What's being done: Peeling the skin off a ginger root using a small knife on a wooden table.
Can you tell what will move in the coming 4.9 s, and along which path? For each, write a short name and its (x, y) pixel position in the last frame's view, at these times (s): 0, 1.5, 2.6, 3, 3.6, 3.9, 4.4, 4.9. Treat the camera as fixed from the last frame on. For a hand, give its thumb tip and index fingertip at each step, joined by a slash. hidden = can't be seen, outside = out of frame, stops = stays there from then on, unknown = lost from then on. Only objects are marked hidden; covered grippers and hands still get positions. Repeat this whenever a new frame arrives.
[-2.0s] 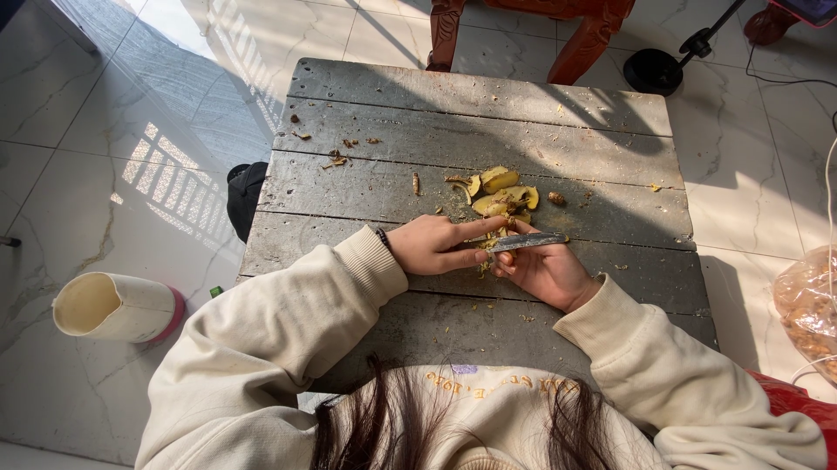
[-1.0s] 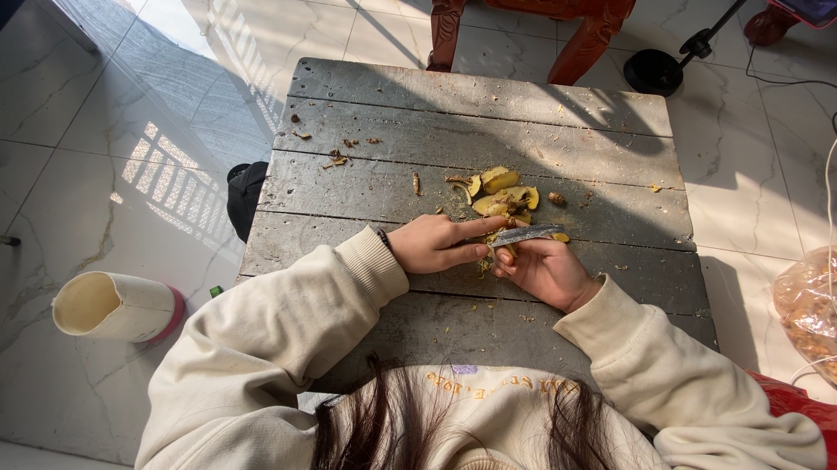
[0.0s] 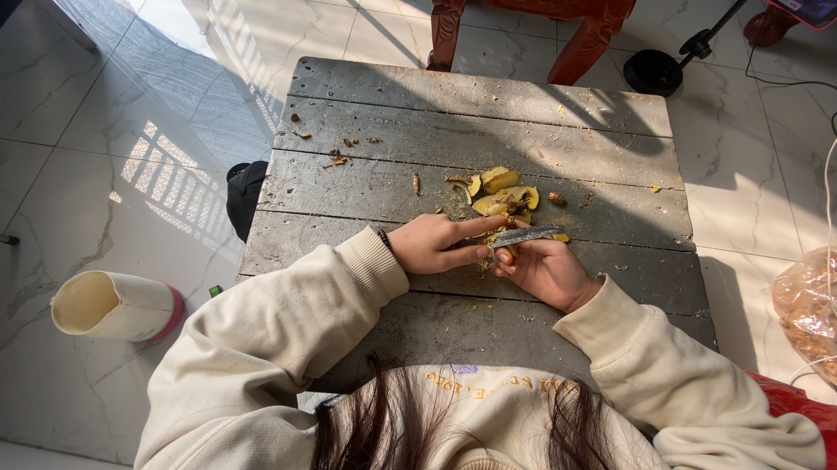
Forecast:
right hand: (517, 244)/(504, 234) (515, 243)/(497, 232) (520, 238)/(499, 217) (519, 239)/(501, 220) (516, 243)/(507, 242) (519, 241)/(503, 229) (512, 242)/(507, 248) (513, 241)/(515, 250)

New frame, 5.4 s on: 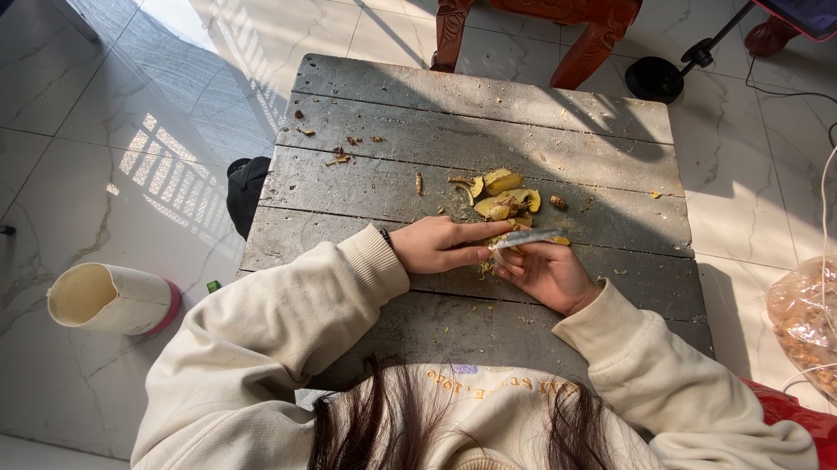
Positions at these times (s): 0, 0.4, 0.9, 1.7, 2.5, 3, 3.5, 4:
right hand: (516, 243)/(521, 251) (522, 242)/(524, 252) (527, 240)/(510, 234) (526, 242)/(510, 237) (521, 242)/(517, 247) (529, 240)/(508, 232) (527, 242)/(508, 236) (523, 242)/(514, 249)

